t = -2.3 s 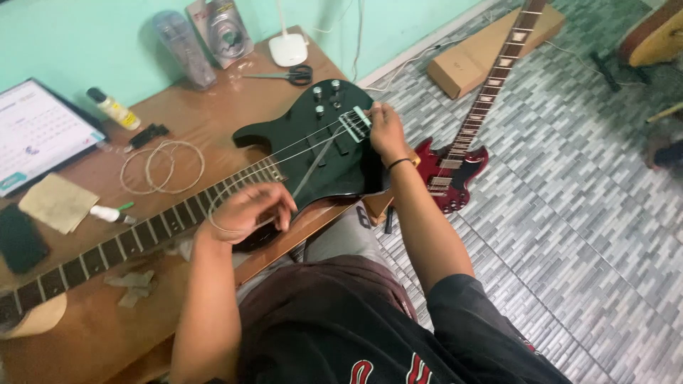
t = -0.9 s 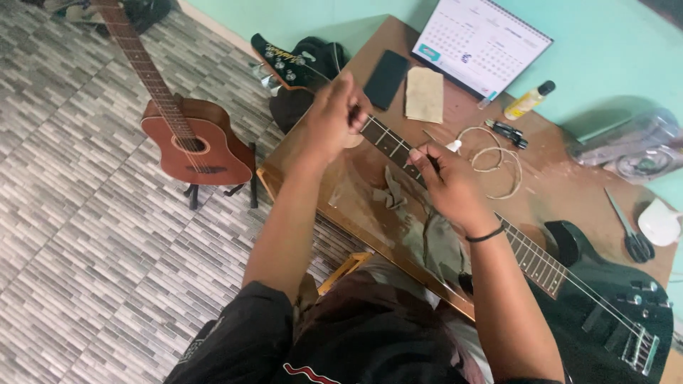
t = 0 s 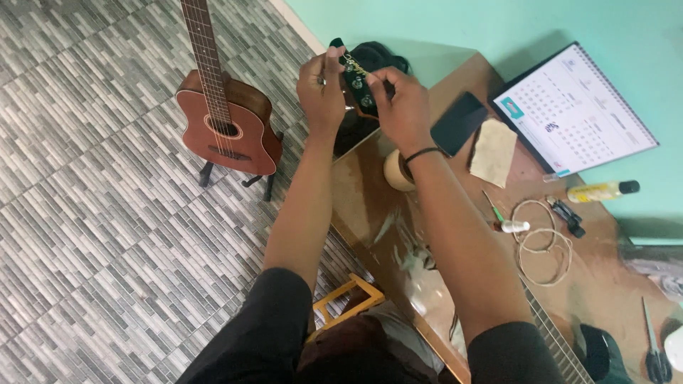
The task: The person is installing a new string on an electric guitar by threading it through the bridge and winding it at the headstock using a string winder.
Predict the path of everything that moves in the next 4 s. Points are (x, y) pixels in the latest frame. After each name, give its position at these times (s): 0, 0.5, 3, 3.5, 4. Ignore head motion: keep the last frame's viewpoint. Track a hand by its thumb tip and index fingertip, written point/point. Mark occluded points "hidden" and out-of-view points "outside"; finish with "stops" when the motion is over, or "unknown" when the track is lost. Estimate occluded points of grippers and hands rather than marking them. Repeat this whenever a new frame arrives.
black electric bass guitar: (536, 314) (536, 314) (520, 286) stops
new metal guitar string: (361, 69) (353, 54) hidden hidden hidden
left hand: (333, 59)/(346, 54) (346, 52)/(347, 44) unknown
right hand: (371, 76)/(371, 86) (355, 54)/(355, 62) (371, 48)/(383, 66) (368, 47)/(378, 60) (359, 48)/(379, 60)

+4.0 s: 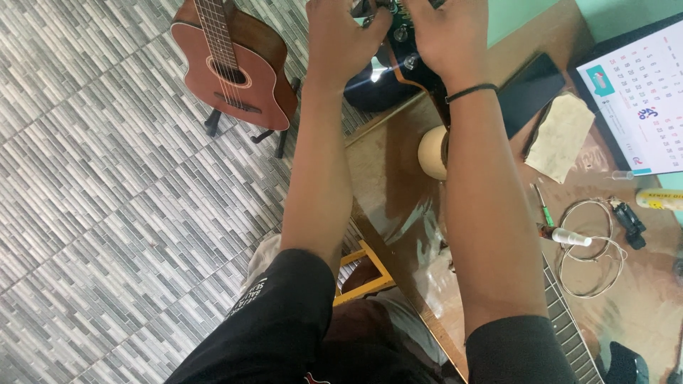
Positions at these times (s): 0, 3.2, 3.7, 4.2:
black electric bass guitar: (557, 307) (431, 65) (433, 68) (436, 74)
right hand: outside/(430, 8) outside outside unknown

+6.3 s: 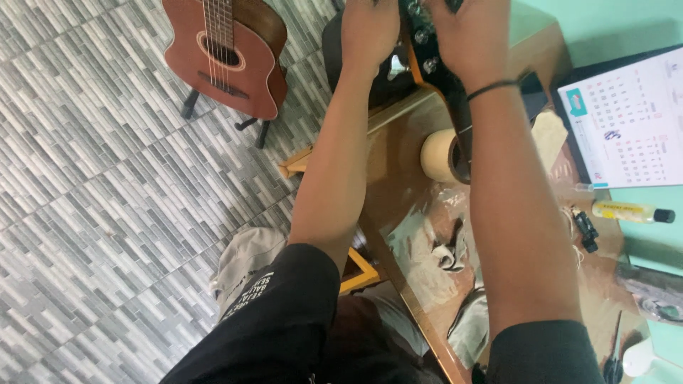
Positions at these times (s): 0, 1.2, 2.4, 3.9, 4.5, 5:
black electric bass guitar: (461, 123) (456, 119) (473, 156) (555, 321) (562, 325) (564, 327)
left hand: outside/(393, 14) outside/(391, 18) outside/(390, 9) (384, 22)/(384, 7) (389, 23)/(380, 21) (384, 4)/(378, 34)
right hand: outside outside (435, 12)/(431, 23) (405, 37)/(433, 11) stops

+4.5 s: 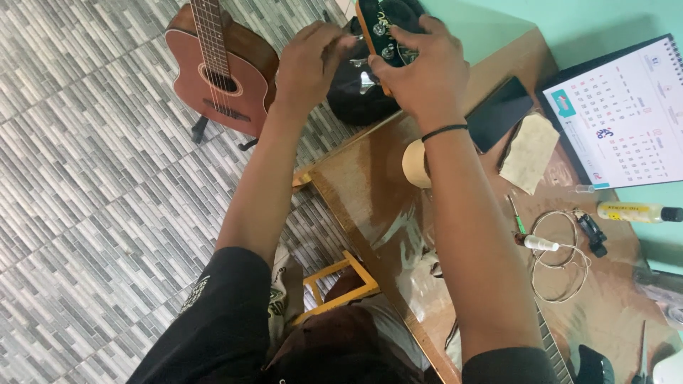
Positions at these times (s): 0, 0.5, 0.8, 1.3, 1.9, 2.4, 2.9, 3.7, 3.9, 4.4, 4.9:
left hand: (348, 45)/(343, 44) (344, 29)/(344, 56) (347, 40)/(347, 45) (347, 37)/(346, 47) (345, 29)/(346, 44) (349, 38)/(349, 43) (350, 42)/(346, 48) (351, 45)/(348, 32) (344, 28)/(342, 63) (346, 30)/(346, 53) (352, 37)/(345, 44)

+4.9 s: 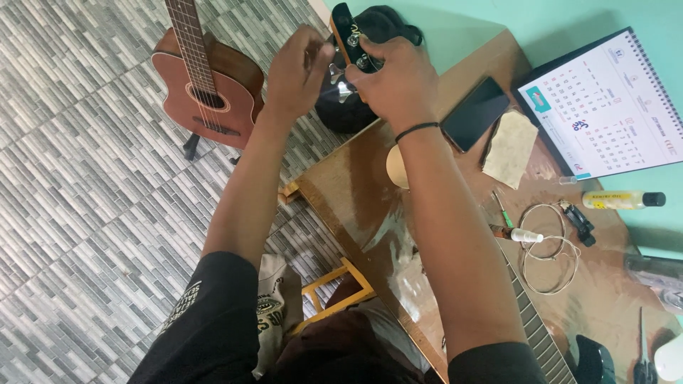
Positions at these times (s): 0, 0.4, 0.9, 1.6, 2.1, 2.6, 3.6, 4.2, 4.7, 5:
left hand: (329, 50)/(323, 57) (329, 55)/(323, 50) (331, 56)/(319, 66) (329, 50)/(322, 58) (331, 53)/(328, 52) (323, 38)/(322, 71) (327, 49)/(325, 58) (331, 52)/(325, 46) (324, 37)/(333, 65) (327, 47)/(314, 67)

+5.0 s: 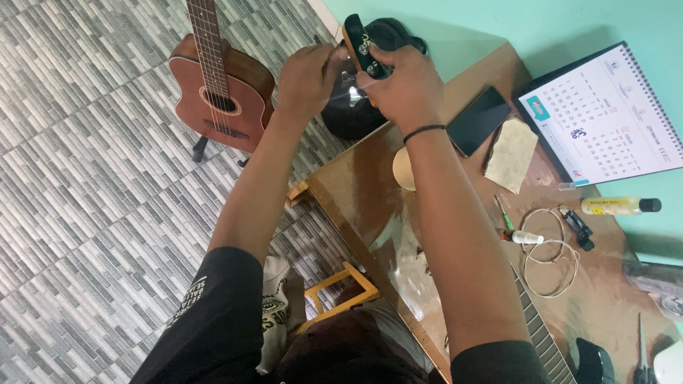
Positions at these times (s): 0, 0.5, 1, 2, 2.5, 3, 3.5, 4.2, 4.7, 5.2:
left hand: (342, 56)/(328, 74) (338, 52)/(334, 68) (337, 53)/(333, 82) (338, 38)/(334, 68) (337, 49)/(335, 63) (335, 41)/(339, 70) (337, 52)/(340, 65) (339, 59)/(333, 59) (343, 46)/(330, 73) (339, 50)/(330, 72)

